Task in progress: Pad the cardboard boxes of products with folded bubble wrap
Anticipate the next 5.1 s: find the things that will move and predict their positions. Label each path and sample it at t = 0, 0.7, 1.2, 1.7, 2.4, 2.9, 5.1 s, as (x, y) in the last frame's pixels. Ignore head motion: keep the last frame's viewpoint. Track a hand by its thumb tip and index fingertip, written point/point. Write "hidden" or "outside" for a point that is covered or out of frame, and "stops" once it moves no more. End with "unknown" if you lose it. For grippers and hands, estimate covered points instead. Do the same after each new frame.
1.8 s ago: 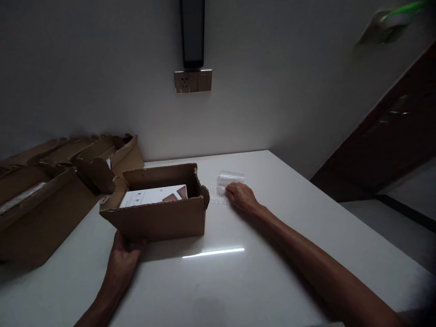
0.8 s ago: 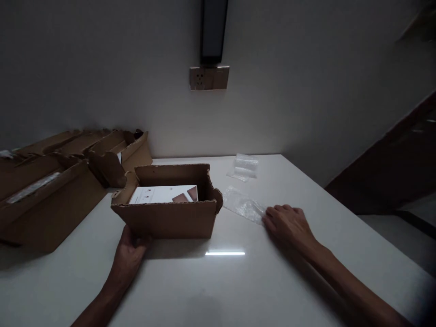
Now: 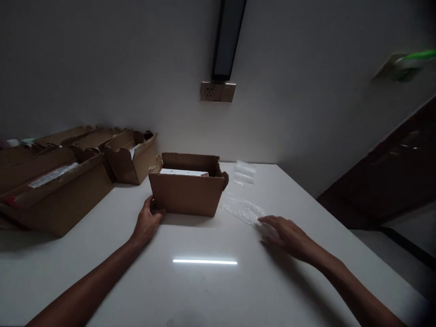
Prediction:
cardboard box holding a white product carton: (188, 187) (188, 186) (188, 186) (188, 186) (188, 186) (188, 186) (180, 244)
bubble wrap strip: (247, 213) (232, 265) (236, 257) (229, 255) (217, 274) (217, 275) (196, 200)
left hand: (165, 206)/(159, 194) (206, 303)/(233, 276) (213, 319)/(238, 281) (215, 270)/(220, 250) (206, 285)/(215, 264) (206, 273)/(211, 267) (150, 264)/(167, 255)
right hand: (262, 231)/(255, 221) (240, 281)/(227, 262) (249, 299)/(236, 296) (243, 300)/(234, 285) (235, 306)/(225, 286) (226, 309)/(219, 286) (194, 207)/(207, 215)

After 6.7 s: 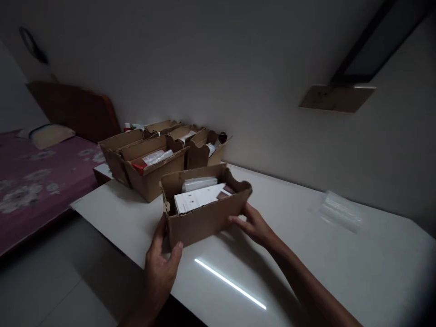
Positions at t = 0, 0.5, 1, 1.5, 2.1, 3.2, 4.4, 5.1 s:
cardboard box holding a white product carton: (203, 205) (183, 175) stops
bubble wrap strip: (199, 184) (199, 184) (199, 184) (199, 184) (172, 163) hidden hidden hidden
folded bubble wrap pad: (157, 157) (157, 157) (157, 157) (157, 157) (157, 157) (157, 157) hidden (278, 211)
left hand: (179, 238)/(167, 217) (178, 218)/(168, 201) (195, 242)/(204, 225) (227, 219)/(229, 215) (228, 219)/(228, 215) (229, 221)/(232, 215) (230, 220)/(227, 214) (135, 127)/(145, 124)
right hand: (230, 215)/(227, 200) (193, 201)/(196, 187) (204, 224)/(201, 211) (230, 183)/(229, 180) (178, 156)/(177, 159) (203, 136)/(205, 133) unknown

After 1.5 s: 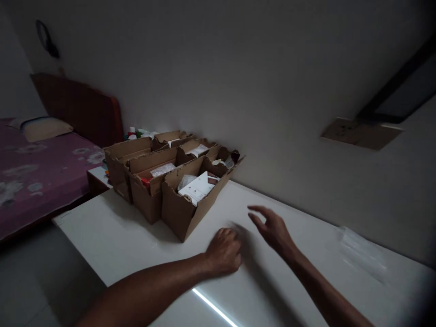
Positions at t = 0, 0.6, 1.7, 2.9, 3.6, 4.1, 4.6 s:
folded bubble wrap pad: (162, 170) (162, 170) (162, 170) hidden (299, 250) (299, 250) hidden
long bubble wrap sheet: hidden (139, 157) (139, 157) (139, 157) (144, 154) (148, 151) hidden
left hand: (241, 255)/(241, 249) (242, 255)/(241, 248) (242, 258)/(245, 248) (244, 256)/(239, 247) (152, 139)/(163, 136) (153, 157)/(151, 154) unknown
right hand: (248, 212)/(244, 207) (191, 174)/(189, 177) (216, 152)/(217, 149) unknown

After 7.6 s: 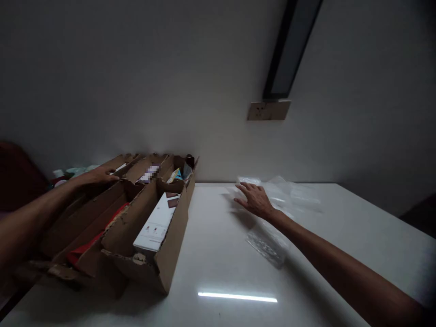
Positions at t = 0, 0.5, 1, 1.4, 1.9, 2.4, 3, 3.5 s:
clear ribbed air cushion: (305, 197) (305, 197) (305, 197) (305, 197) (277, 188) (263, 195) hidden hidden
long bubble wrap sheet: (267, 245) (260, 209) (246, 212) (246, 212) (239, 208) (243, 213) (222, 211) (225, 217)
small rolled clear padding: (238, 193) (228, 192) (228, 192) (228, 192) (228, 192) (228, 192) hidden hidden
right hand: (236, 197)/(235, 187) (237, 226)/(231, 215) (308, 263)/(295, 249) (314, 225)/(318, 210) (262, 210)/(255, 201) (273, 196)/(273, 188) (252, 223)/(248, 213) (261, 229)/(258, 219)

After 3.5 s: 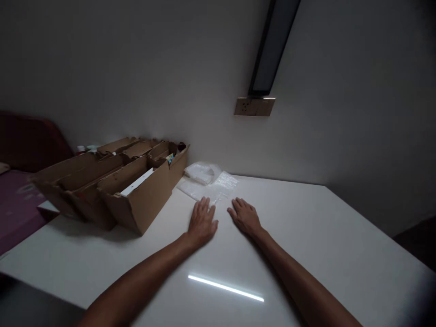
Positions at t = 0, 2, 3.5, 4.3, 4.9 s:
cardboard box holding a white product carton: (136, 193) (211, 240) (222, 212) (224, 210) (176, 203)
left hand: (214, 221)/(215, 209) (161, 259)/(145, 238) (197, 231)/(190, 214) (190, 225)/(186, 209) (159, 210)/(154, 198)
right hand: (230, 208)/(232, 201) (216, 197)/(210, 187) (254, 245)/(247, 229) (257, 241)/(256, 220) (227, 209)/(223, 202)

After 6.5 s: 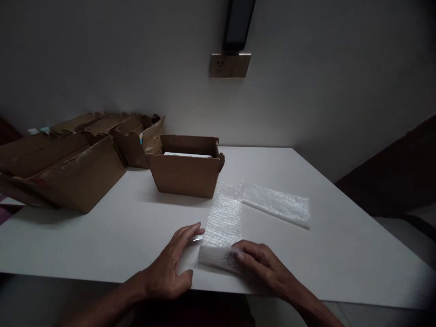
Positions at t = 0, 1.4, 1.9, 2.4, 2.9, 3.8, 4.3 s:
cardboard box holding a white product carton: (185, 167) (185, 167) (185, 167) (185, 167) (186, 181) (183, 183) (181, 189)
bubble wrap strip: (222, 227) (214, 241) (207, 254) (228, 239) (231, 154) (185, 164) (187, 167)
long bubble wrap sheet: (276, 204) (276, 204) (276, 204) (276, 204) (276, 204) (276, 204) (257, 199)
left hand: (186, 272)/(200, 227) (202, 251)/(205, 225) (202, 247)/(192, 220) (175, 171)/(182, 152) (159, 190)/(169, 190) (153, 183)/(158, 175) (150, 210)/(136, 190)
right hand: (236, 252)/(233, 264) (226, 268)/(221, 248) (217, 256)/(212, 242) (237, 236)/(230, 227) (233, 151)/(233, 148) (191, 158)/(191, 163) (269, 205)/(267, 202)

